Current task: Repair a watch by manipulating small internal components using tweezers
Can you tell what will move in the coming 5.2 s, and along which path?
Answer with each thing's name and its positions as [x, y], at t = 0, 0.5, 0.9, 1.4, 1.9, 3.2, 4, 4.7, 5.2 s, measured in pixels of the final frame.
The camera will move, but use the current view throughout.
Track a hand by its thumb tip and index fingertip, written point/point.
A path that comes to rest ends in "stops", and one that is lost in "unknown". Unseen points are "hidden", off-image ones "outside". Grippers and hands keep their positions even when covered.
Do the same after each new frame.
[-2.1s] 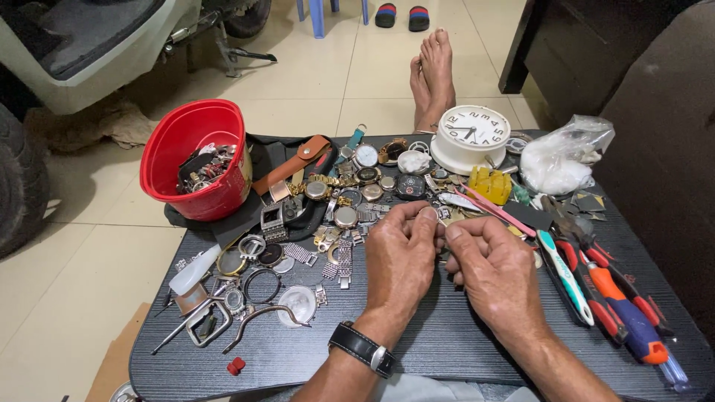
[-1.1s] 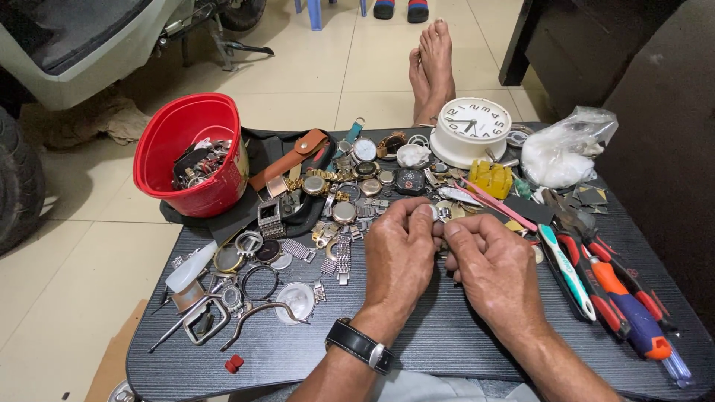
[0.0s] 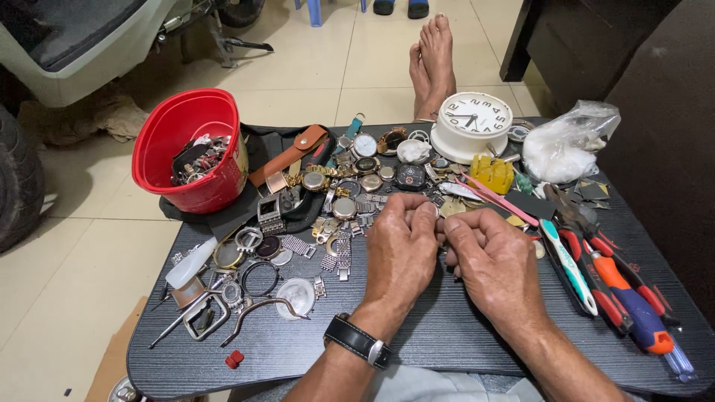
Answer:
small silver wristwatch: [435, 209] [436, 211] [432, 209] [432, 208] [432, 208] [430, 208] [417, 202] stops
thin metal tweezers: [439, 219] [438, 221] [437, 222] [437, 221] [437, 221] [439, 220] [468, 212] [466, 214] [456, 217]
left hand: [429, 210]/[430, 210] [430, 211]/[433, 207] [423, 207]/[422, 208] [425, 206]/[424, 208] [425, 207]/[426, 209] [424, 206]/[425, 208] [415, 204]/[412, 198] [414, 203]/[413, 193] [410, 205]/[416, 191]
right hand: [451, 227]/[446, 234] [451, 228]/[445, 232] [443, 233]/[442, 242] [443, 230]/[441, 242] [445, 232]/[440, 239] [448, 232]/[444, 236] [471, 224]/[474, 217] [470, 232]/[470, 211] [460, 249]/[455, 228]

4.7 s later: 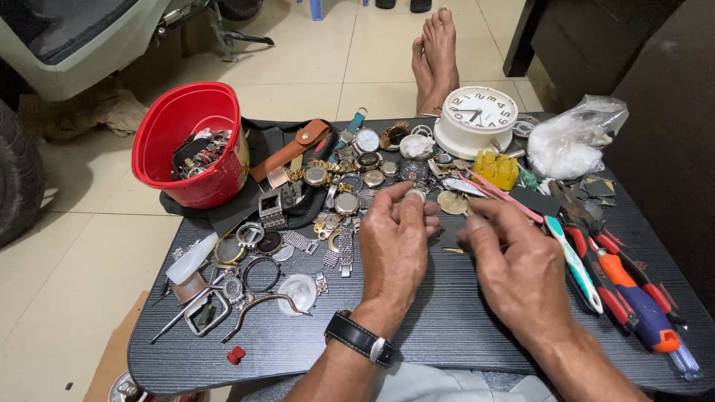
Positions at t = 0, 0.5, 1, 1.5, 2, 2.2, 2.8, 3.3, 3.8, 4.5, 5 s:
small silver wristwatch: [416, 197] [417, 197] [433, 205] [434, 205] [431, 205] [430, 203] [429, 202] [432, 203] [431, 203] [433, 202] [440, 204]
thin metal tweezers: [469, 209] [459, 211] [448, 214] [447, 213] [442, 216] [438, 220] [439, 216] [441, 217] [440, 214] [442, 213] [446, 217]
left hand: [416, 198]/[415, 187] [413, 199]/[418, 185] [428, 206]/[437, 196] [426, 205]/[437, 197] [426, 204]/[431, 198] [425, 204]/[426, 196] [423, 200]/[429, 195] [426, 204]/[432, 199] [426, 201]/[429, 200] [429, 203]/[432, 204] [433, 204]/[433, 205]
right hand: [473, 227]/[473, 205] [463, 244]/[458, 223] [454, 226]/[454, 219] [456, 227]/[454, 223] [447, 230]/[449, 227] [444, 234]/[442, 227] [447, 233]/[445, 228] [451, 234]/[449, 228] stops

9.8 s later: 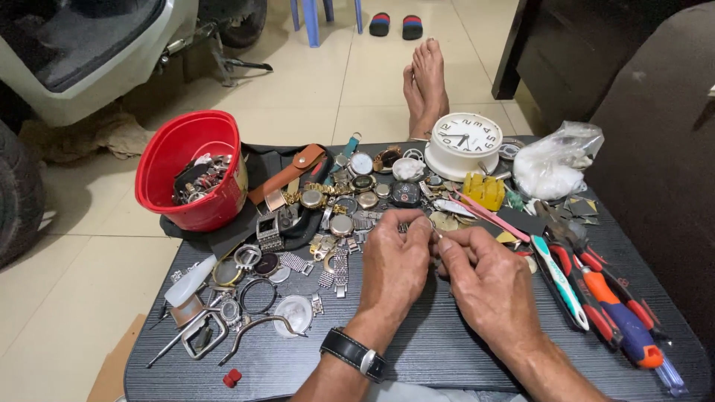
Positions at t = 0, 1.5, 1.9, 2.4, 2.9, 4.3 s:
small silver wristwatch: [429, 224] [429, 227] [429, 228] [413, 221] [417, 220] [410, 220]
thin metal tweezers: [438, 233] [439, 235] [441, 235] [471, 240] hidden [471, 249]
left hand: [424, 226]/[423, 221] [425, 225]/[425, 225] [425, 225]/[426, 228] [427, 229]/[416, 212] stops
right hand: [444, 248]/[441, 248] [446, 251]/[443, 252] [450, 248]/[446, 250] [485, 249]/[491, 245] [452, 258]/[461, 246] [453, 183]/[456, 175]

